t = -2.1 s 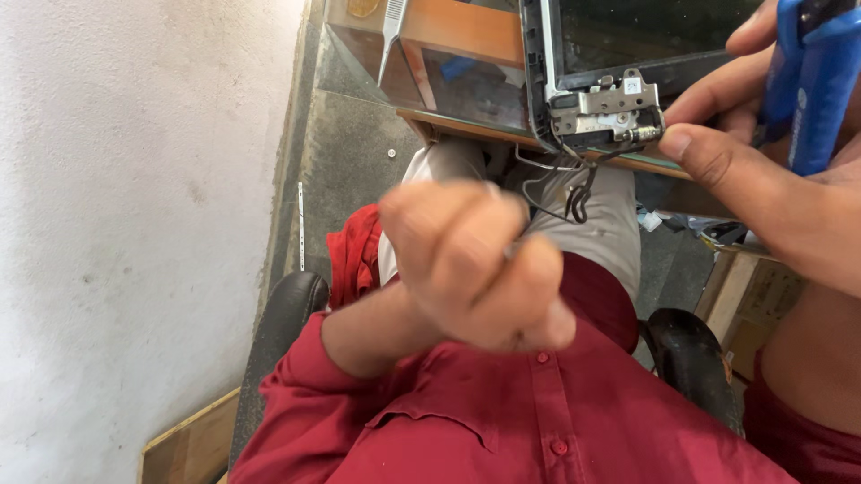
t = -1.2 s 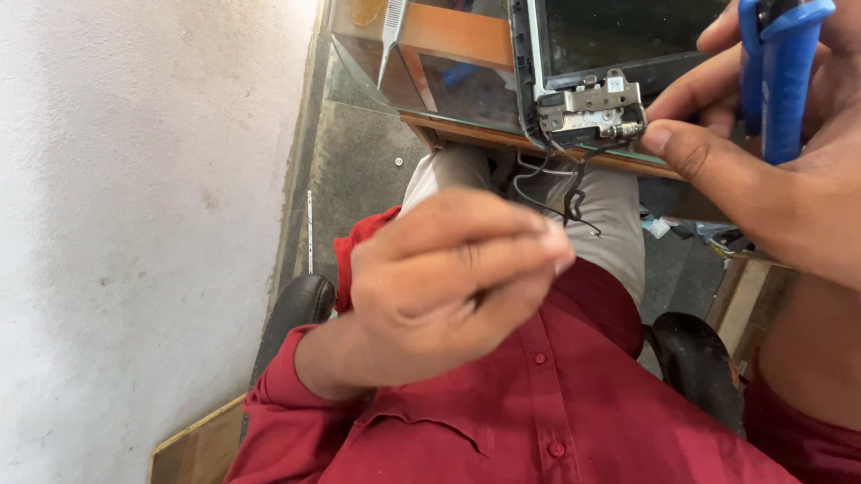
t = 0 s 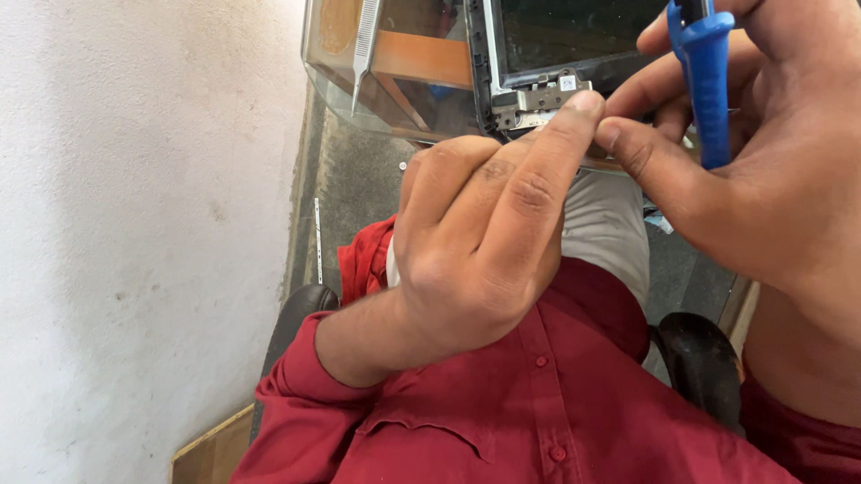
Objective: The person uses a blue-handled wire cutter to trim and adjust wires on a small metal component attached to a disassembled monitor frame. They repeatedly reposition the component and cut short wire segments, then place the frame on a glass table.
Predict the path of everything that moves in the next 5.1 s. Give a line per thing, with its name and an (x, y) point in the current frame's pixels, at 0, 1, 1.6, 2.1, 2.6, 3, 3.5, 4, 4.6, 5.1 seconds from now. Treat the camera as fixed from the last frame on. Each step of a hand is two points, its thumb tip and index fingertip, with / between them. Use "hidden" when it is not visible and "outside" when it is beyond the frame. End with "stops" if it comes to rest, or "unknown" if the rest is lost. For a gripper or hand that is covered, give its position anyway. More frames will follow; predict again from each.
blue-handled wire cutter: (704, 54) (704, 56) (701, 55) (707, 56) (708, 56) (716, 57) (761, 53) (729, 68) (733, 61) (731, 54)
left hand: (547, 148)/(583, 95) (554, 133)/(573, 88) (528, 146)/(596, 93) (532, 150)/(582, 102) (534, 147)/(592, 98) (567, 138)/(576, 74) (586, 137)/(611, 12) (569, 152)/(579, 59) (565, 139)/(564, 59) (566, 136)/(594, 52)
right hand: (607, 121)/(665, 36) (613, 126)/(663, 41) (616, 123)/(671, 40) (611, 124)/(666, 39) (614, 123)/(666, 39) (619, 133)/(686, 39) (650, 126)/(721, 10) (634, 137)/(697, 38) (626, 127)/(692, 24) (617, 124)/(689, 28)

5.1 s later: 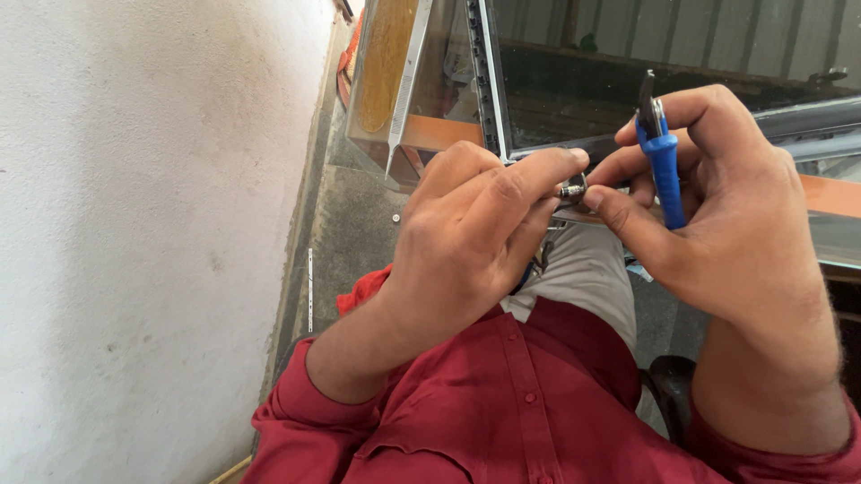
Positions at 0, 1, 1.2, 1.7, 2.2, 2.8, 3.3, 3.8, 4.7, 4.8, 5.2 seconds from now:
left hand: (559, 198)/(577, 153) (570, 198)/(595, 139) (568, 197)/(598, 126) (554, 200)/(593, 127) (557, 194)/(597, 128) (554, 190)/(602, 125) (550, 193)/(600, 126) (550, 197)/(598, 126) (550, 199)/(582, 109) (551, 198)/(582, 107) (553, 197)/(585, 116)

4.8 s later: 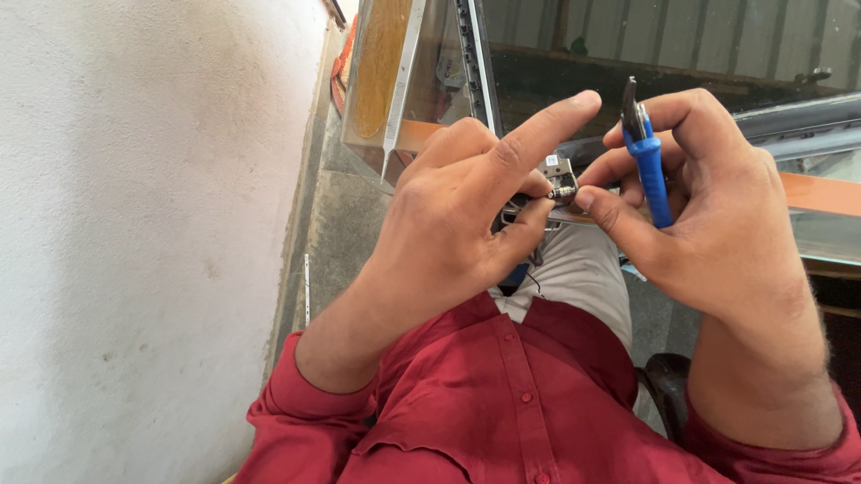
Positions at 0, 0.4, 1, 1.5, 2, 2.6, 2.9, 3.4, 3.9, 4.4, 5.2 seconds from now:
left hand: (542, 200)/(568, 112) (544, 199)/(571, 121) (542, 199)/(561, 112) (548, 204)/(569, 127) (543, 198)/(568, 132) (547, 197)/(577, 145) (536, 196)/(579, 155) (535, 194)/(578, 143) (548, 190)/(568, 125) (539, 198)/(551, 117) (536, 197)/(551, 113)

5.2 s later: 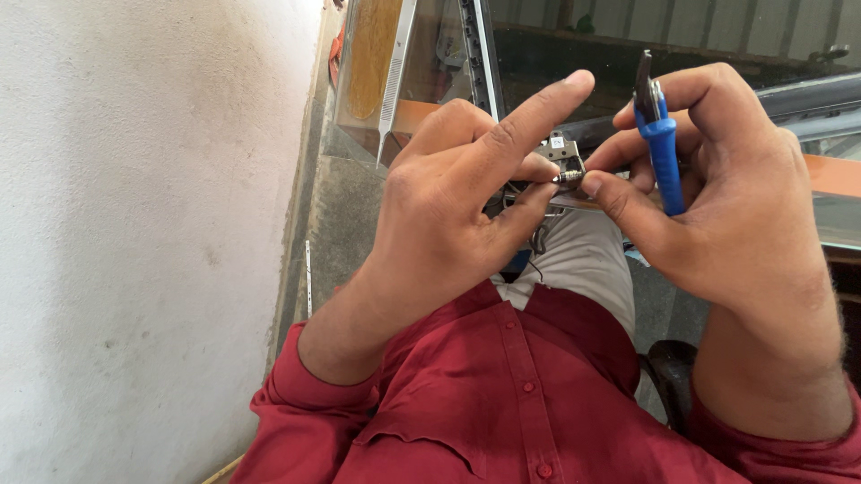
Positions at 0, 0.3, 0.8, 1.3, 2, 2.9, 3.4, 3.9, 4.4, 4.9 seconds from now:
left hand: (543, 184)/(560, 91) (538, 184)/(555, 80) (537, 182)/(552, 49) (525, 188)/(547, 50) (533, 188)/(542, 66) (531, 181)/(533, 60) (526, 182)/(539, 74) (534, 180)/(537, 62) (524, 185)/(537, 56) (527, 187)/(532, 52)

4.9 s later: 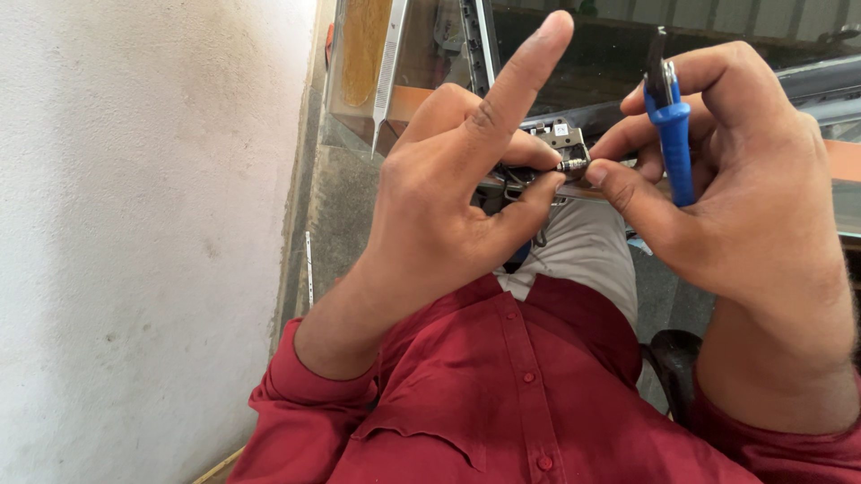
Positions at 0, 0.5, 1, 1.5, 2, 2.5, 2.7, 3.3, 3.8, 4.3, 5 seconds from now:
left hand: (536, 181)/(543, 37) (535, 176)/(542, 31) (538, 172)/(554, 56) (545, 175)/(557, 68) (530, 177)/(567, 78) (539, 172)/(575, 86) (543, 170)/(576, 82) (553, 167)/(569, 87) (549, 170)/(572, 83) (552, 168)/(559, 86) (552, 171)/(571, 84)

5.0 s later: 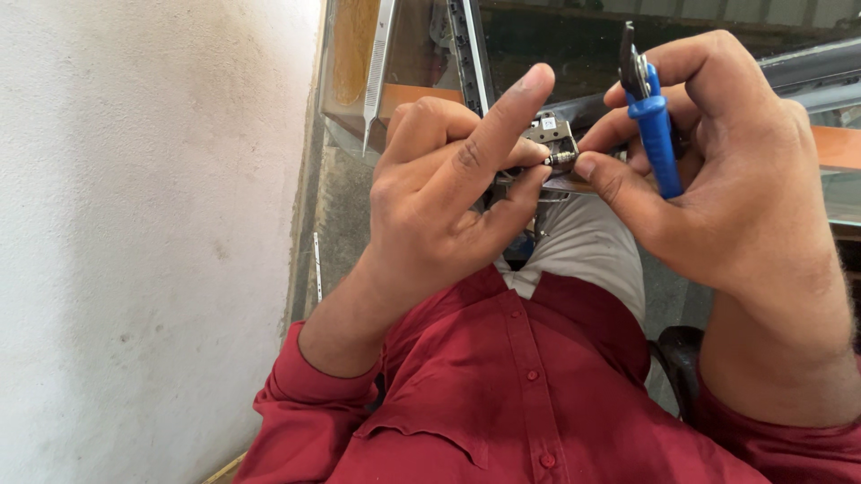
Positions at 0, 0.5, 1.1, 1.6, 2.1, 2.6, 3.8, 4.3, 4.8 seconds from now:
left hand: (534, 164)/(539, 79) (549, 156)/(564, 103) (540, 157)/(550, 96) (536, 157)/(551, 94) (552, 165)/(603, 144) (543, 151)/(584, 115) (526, 156)/(565, 104) (532, 148)/(561, 102) (536, 154)/(568, 105)

